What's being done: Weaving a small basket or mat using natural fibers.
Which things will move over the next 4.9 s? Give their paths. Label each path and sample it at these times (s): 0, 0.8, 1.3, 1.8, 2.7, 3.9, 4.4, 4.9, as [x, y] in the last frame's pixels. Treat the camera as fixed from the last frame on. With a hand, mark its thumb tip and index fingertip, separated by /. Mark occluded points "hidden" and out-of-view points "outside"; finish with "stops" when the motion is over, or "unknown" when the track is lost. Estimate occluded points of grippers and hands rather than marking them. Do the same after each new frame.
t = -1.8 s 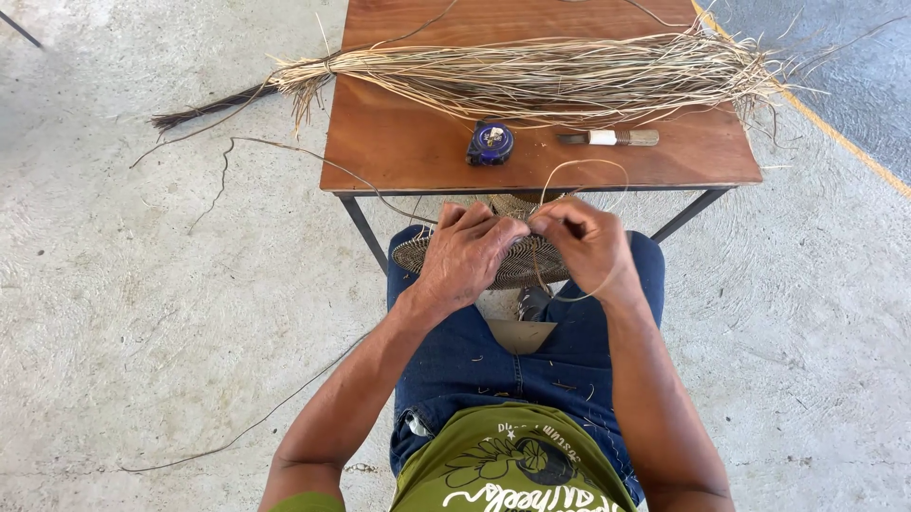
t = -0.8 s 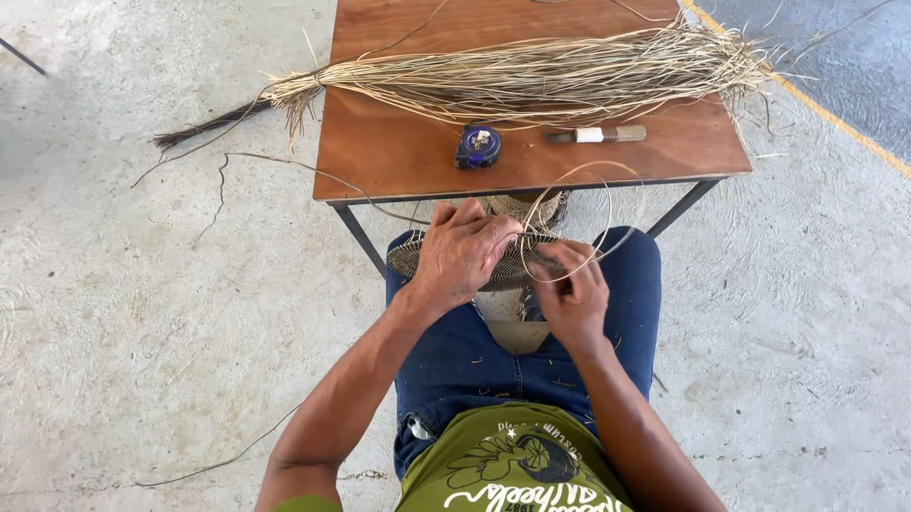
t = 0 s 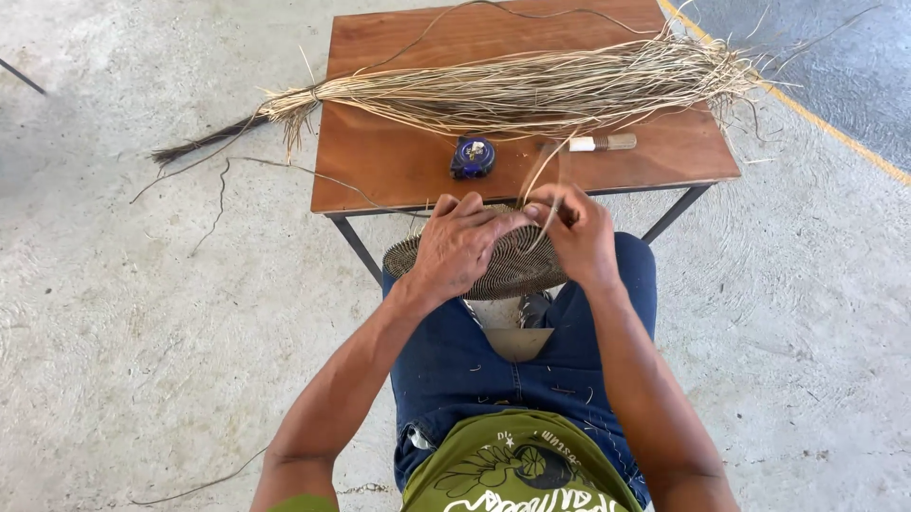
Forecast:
thin pale weaving strand: [552, 159] [545, 187] [610, 268] [543, 167] [557, 137] [634, 312] [553, 152] [570, 159]
blue-handled awl: hidden hidden hidden hidden [564, 312] [854, 434] [666, 338] [565, 287]
left hand: [498, 235]/[528, 213] [520, 230]/[543, 211] [518, 222]/[540, 206] [519, 230]/[522, 219] [501, 233]/[534, 218] [511, 232]/[535, 211] [505, 250]/[533, 229] [503, 244]/[517, 221]
right hand: [530, 212]/[533, 200] [574, 247]/[592, 222] [671, 274]/[661, 275] [527, 243]/[537, 228] [551, 241]/[551, 242] [600, 263]/[598, 247] [527, 206]/[528, 193] [533, 218]/[535, 215]

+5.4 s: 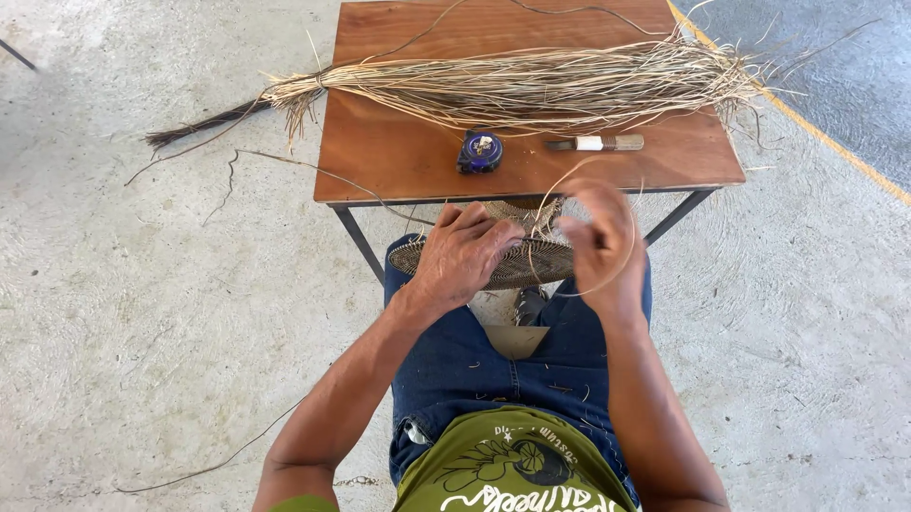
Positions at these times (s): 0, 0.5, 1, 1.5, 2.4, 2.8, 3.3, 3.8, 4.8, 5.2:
oval woven fiber mat: [488, 259] [491, 263] [498, 266] [498, 260] [496, 258] [492, 261] [499, 275] [493, 284] [498, 277] [495, 266]
thin pale weaving strand: [591, 161] [591, 192] [600, 174] [620, 147] [550, 214] [558, 170] [618, 382] [569, 436] [620, 301] [617, 170]
blue-handled awl: hidden hidden hidden [593, 267] [633, 303] [632, 312] [631, 323] hidden hidden hidden
left hand: [515, 251]/[518, 235] [515, 246]/[513, 236] [514, 252]/[551, 231] [527, 233]/[561, 222] [514, 233]/[546, 214] [510, 242]/[535, 220] [506, 272]/[543, 239] [492, 302]/[482, 287] [512, 279]/[518, 263] [519, 250]/[555, 228]
right hand: [560, 221]/[564, 203] [541, 256]/[545, 248] [551, 222]/[553, 216] [560, 203]/[567, 196] [652, 261]/[652, 255] [552, 244]/[543, 236] [718, 308]/[668, 270] [530, 297]/[536, 286] [540, 280]/[544, 273] [561, 228]/[558, 223]

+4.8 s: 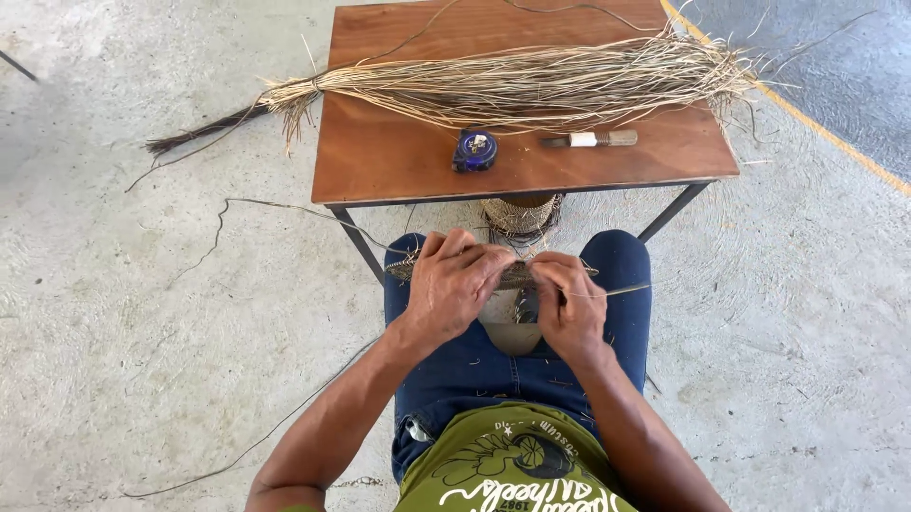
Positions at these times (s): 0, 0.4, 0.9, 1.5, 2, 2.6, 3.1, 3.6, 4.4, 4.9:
oval woven fiber mat: [491, 270] [488, 259] [492, 251] [485, 254] stops
thin pale weaving strand: [615, 292] [609, 159] [537, 136] [642, 314] [559, 172] [604, 200] [591, 167] [594, 166] [559, 137] [592, 265]
blue-handled awl: hidden hidden hidden [902, 477] [718, 365] [566, 273] hidden hidden hidden [603, 288]
left hand: [506, 272]/[511, 256] [511, 243]/[547, 219] [506, 221]/[537, 201] [511, 224]/[537, 202] [513, 237]/[538, 221] [516, 232]/[518, 220] [511, 236]/[523, 218] [513, 232]/[517, 221] [509, 219]/[533, 207] [506, 223]/[528, 207]
right hand: [534, 272]/[537, 266] [554, 219]/[551, 214] [537, 223]/[546, 217] [634, 324]/[641, 320] [529, 196]/[529, 185] [541, 198]/[548, 194] [531, 215]/[532, 210] [538, 241]/[547, 227] [545, 210]/[550, 199] [619, 262]/[620, 243]

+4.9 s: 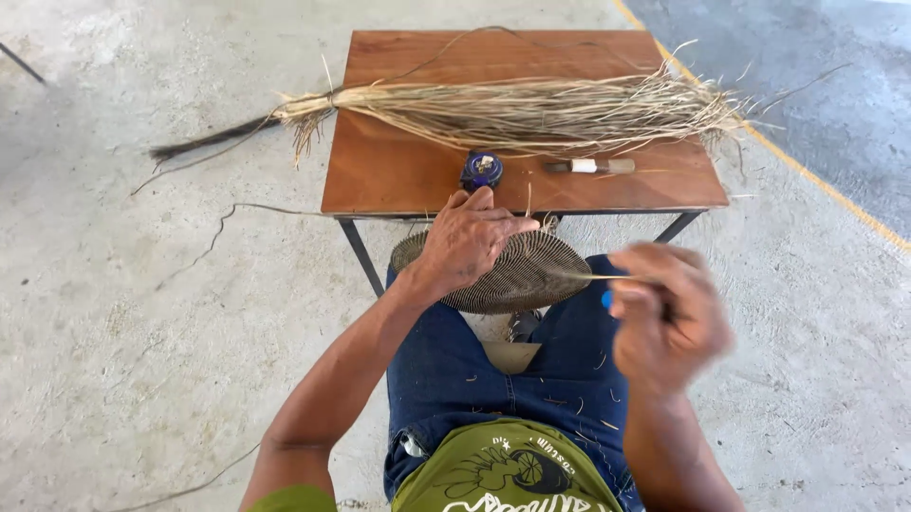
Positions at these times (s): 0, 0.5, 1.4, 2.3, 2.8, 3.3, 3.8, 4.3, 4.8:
oval woven fiber mat: [491, 269] [489, 268] [487, 289] [494, 289] [493, 287] [493, 282] [490, 276] stops
thin pale weaving strand: [598, 277] [555, 185] [588, 448] [562, 423] [588, 455] [613, 459] [592, 392] [649, 415] [588, 162]
left hand: [511, 238]/[533, 224] [516, 240]/[535, 226] [498, 300]/[488, 283] [503, 309]/[477, 317] [499, 304]/[468, 307] [502, 285]/[497, 273] [512, 270]/[512, 255] [507, 271]/[510, 256] [512, 265]/[511, 254]
right hand: [624, 275]/[625, 257] [572, 244]/[564, 237] [530, 296]/[535, 285] [526, 305]/[531, 294] [523, 302]/[531, 285] [532, 285]/[538, 274] [536, 271]/[542, 265] [529, 280]/[541, 263] [538, 269]/[542, 261]

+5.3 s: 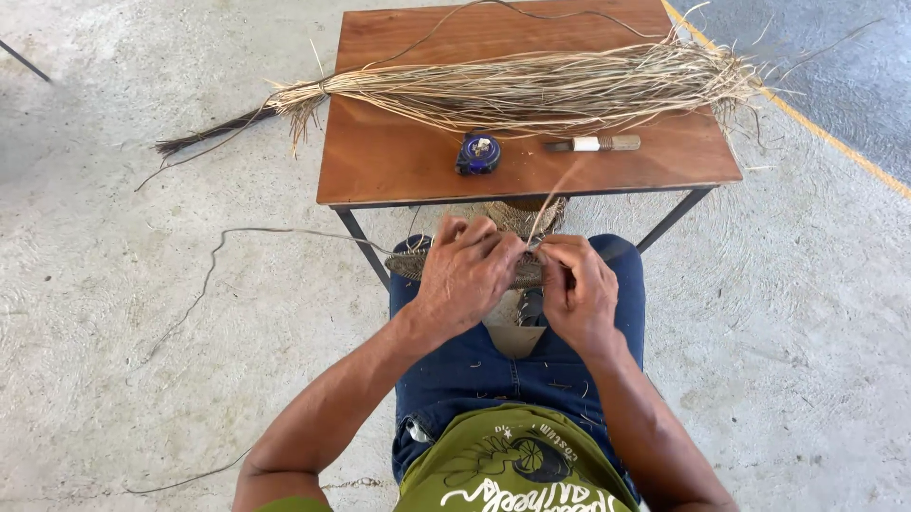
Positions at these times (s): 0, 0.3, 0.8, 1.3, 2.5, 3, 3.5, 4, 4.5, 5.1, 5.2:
thin pale weaving strand: [555, 192] [610, 163] [529, 170] [527, 162] [586, 306] [601, 301] [604, 299] [616, 286] [605, 170] [603, 159] [596, 152]
left hand: [515, 262]/[518, 251] [518, 245]/[542, 227] [516, 230]/[544, 216] [516, 232]/[541, 212] [512, 247]/[528, 216] [513, 249]/[526, 224] [518, 250]/[509, 241] [536, 246]/[526, 237] [526, 233]/[525, 223] [528, 238]/[552, 223] [524, 240]/[549, 226]
right hand: [542, 252]/[546, 246] [550, 217]/[549, 211] [555, 202]/[562, 196] [545, 259]/[542, 257] [544, 210]/[546, 206] [538, 216]/[542, 211] [534, 226]/[530, 222] [544, 228]/[544, 226] [554, 246]/[565, 230] [554, 203]/[554, 201] [541, 206]/[542, 208]

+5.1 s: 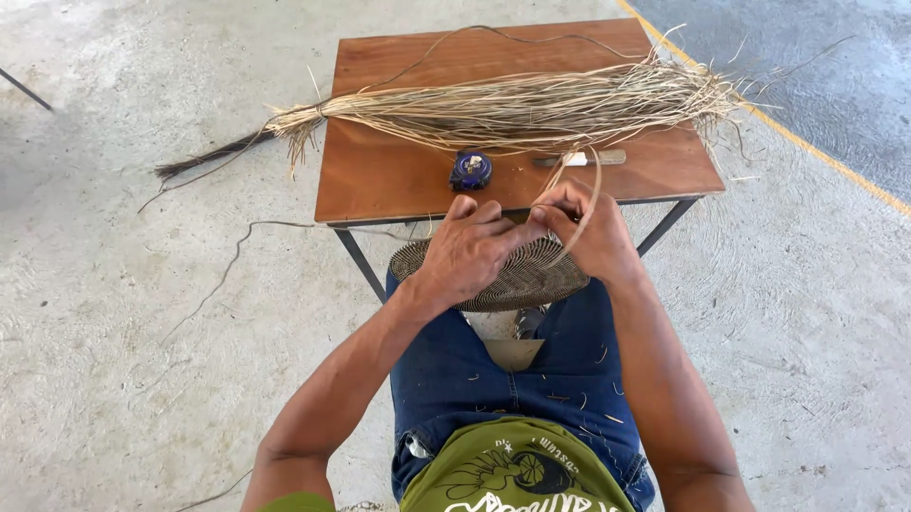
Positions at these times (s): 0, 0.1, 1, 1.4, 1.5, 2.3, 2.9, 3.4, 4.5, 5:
oval woven fiber mat: [490, 272] [489, 272] [484, 269] [482, 263] [480, 266] [486, 268] [492, 270] [490, 253] [485, 282] [477, 278]
thin pale weaving strand: [591, 164] [584, 157] [531, 202] [591, 263] [651, 279] [588, 162] [529, 134] [501, 101] [595, 351] [632, 298]
blue-handled awl: hidden hidden hidden hidden [616, 294] hidden hidden [620, 327] hidden hidden
left hand: [520, 242]/[543, 226] [516, 244]/[540, 230] [517, 245]/[534, 225] [517, 235]/[534, 220] [513, 233]/[527, 211] [519, 243]/[535, 222] [513, 234]/[538, 215] [503, 225]/[525, 200] [519, 278]/[541, 260] [496, 269]/[508, 243]
right hand: [544, 208]/[545, 205] [532, 211]/[533, 212] [527, 267]/[519, 249] [643, 270]/[634, 267] [670, 267]/[662, 256] [546, 214]/[546, 208] [530, 242]/[542, 231] [665, 318]/[661, 343] [534, 232]/[531, 208] [529, 233]/[531, 229]

